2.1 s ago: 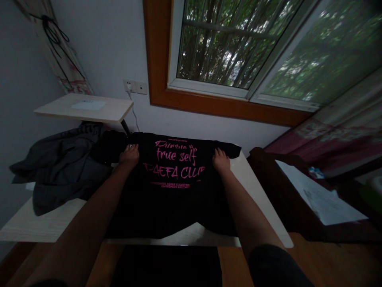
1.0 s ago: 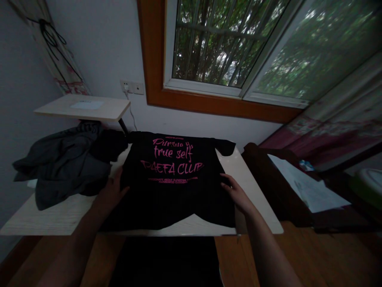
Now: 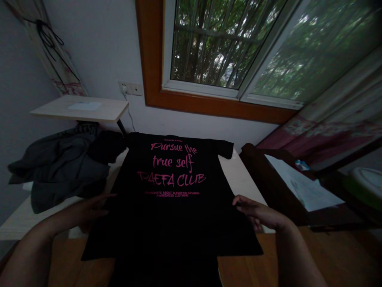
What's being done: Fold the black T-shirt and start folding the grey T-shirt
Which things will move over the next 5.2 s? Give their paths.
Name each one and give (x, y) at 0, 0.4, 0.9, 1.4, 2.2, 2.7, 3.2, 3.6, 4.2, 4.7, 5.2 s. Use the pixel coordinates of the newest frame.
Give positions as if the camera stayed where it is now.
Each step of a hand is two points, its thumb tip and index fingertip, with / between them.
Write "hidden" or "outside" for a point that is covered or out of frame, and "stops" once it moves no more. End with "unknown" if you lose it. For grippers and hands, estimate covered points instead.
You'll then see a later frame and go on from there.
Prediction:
black T-shirt with pink lettering: (172, 183) (172, 184) (172, 184) (172, 184) (171, 199) (171, 199) (172, 209) stops
right hand: (237, 206)/(235, 206) (222, 176)/(222, 172) (220, 170)/(222, 170) (221, 173)/(223, 175) (225, 179)/(228, 179) (222, 171)/(222, 171) (227, 183)/(227, 183) (228, 180)/(228, 181) (181, 169)/(183, 160) (203, 157)/(206, 151) (208, 154)/(211, 150)

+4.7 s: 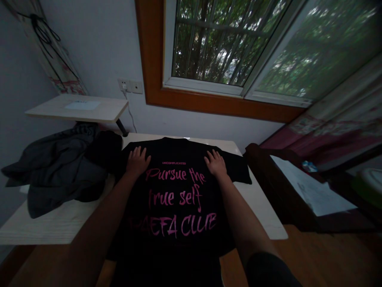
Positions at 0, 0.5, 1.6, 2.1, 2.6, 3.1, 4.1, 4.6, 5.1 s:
left hand: (150, 157)/(145, 149) (143, 153)/(139, 146) (148, 160)/(148, 153) (164, 177)/(166, 167) (163, 177)/(166, 168) (172, 191)/(177, 182) (184, 179)/(189, 170) (184, 170)/(188, 166) (183, 170)/(189, 163)
right hand: (205, 158)/(208, 152) (211, 155)/(214, 150) (216, 162)/(219, 156) (226, 163)/(229, 157) (239, 170)/(242, 167) (242, 168)/(246, 165) (224, 184)/(221, 171) (224, 184)/(221, 173) (213, 182)/(209, 179)

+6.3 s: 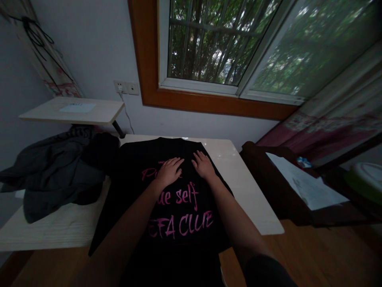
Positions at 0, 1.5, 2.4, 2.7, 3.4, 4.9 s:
left hand: (180, 171)/(184, 160) (148, 147)/(146, 141) (152, 175)/(154, 165) (149, 177)/(151, 167) (141, 181)/(144, 170) (146, 161)/(152, 151)
right hand: (193, 161)/(193, 154) (209, 148)/(210, 145) (190, 178)/(189, 169) (210, 171)/(208, 166) (220, 174)/(225, 177) (211, 172)/(211, 167)

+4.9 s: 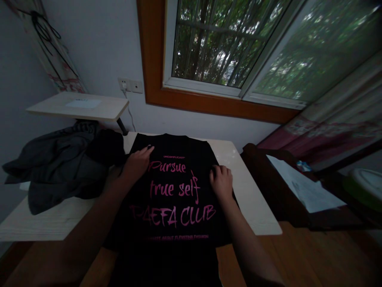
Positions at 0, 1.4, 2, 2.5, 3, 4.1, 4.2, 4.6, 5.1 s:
left hand: (149, 158)/(155, 149) (123, 173)/(126, 164) (122, 173)/(128, 168) (122, 174)/(127, 170) (129, 169)/(133, 165) (150, 151)/(153, 146) (148, 150)/(151, 144) stops
right hand: (212, 172)/(213, 167) (148, 167)/(146, 165) (160, 162)/(159, 157) (162, 157)/(161, 152) (165, 165)/(163, 159) (155, 173)/(152, 170) (153, 176)/(149, 170) (146, 176)/(142, 173) (147, 186)/(144, 183)

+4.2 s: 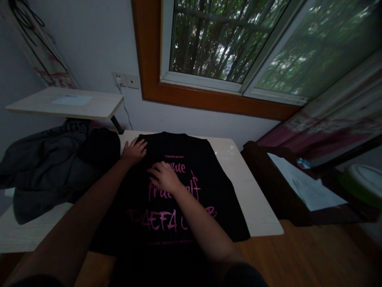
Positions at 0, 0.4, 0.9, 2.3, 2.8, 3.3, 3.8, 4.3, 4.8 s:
left hand: (146, 150)/(148, 143) (146, 149)/(147, 142) (146, 147)/(147, 141) (168, 166)/(171, 156) (154, 152)/(155, 146) (156, 155)/(154, 145) (156, 156)/(155, 146) (152, 167)/(153, 156) (145, 184)/(148, 171)
right hand: (151, 178)/(147, 171) (143, 178)/(140, 174) (144, 189)/(142, 185) (173, 173)/(167, 170) (200, 153)/(204, 147) (194, 150)/(197, 144) (194, 154)/(198, 146) (197, 170)/(196, 160) (200, 181)/(201, 169)

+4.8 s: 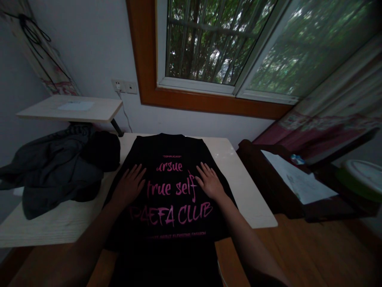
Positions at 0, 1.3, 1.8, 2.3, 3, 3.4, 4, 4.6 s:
black T-shirt with pink lettering: (169, 203) (169, 203) (169, 203) (169, 203) (169, 203) (170, 203) (170, 193) (170, 181)
left hand: (144, 181)/(146, 169) (139, 195)/(142, 180) (141, 190)/(143, 179) (149, 181)/(152, 171) (135, 170)/(137, 164) (128, 163)/(125, 153) (130, 154)/(129, 146) (131, 148)/(130, 142)
right hand: (196, 178)/(197, 167) (200, 187)/(199, 173) (201, 178)/(198, 172) (174, 176)/(172, 165) (206, 165)/(204, 160) (215, 166)/(218, 159) (213, 157)/(213, 151) (210, 151)/(211, 148)

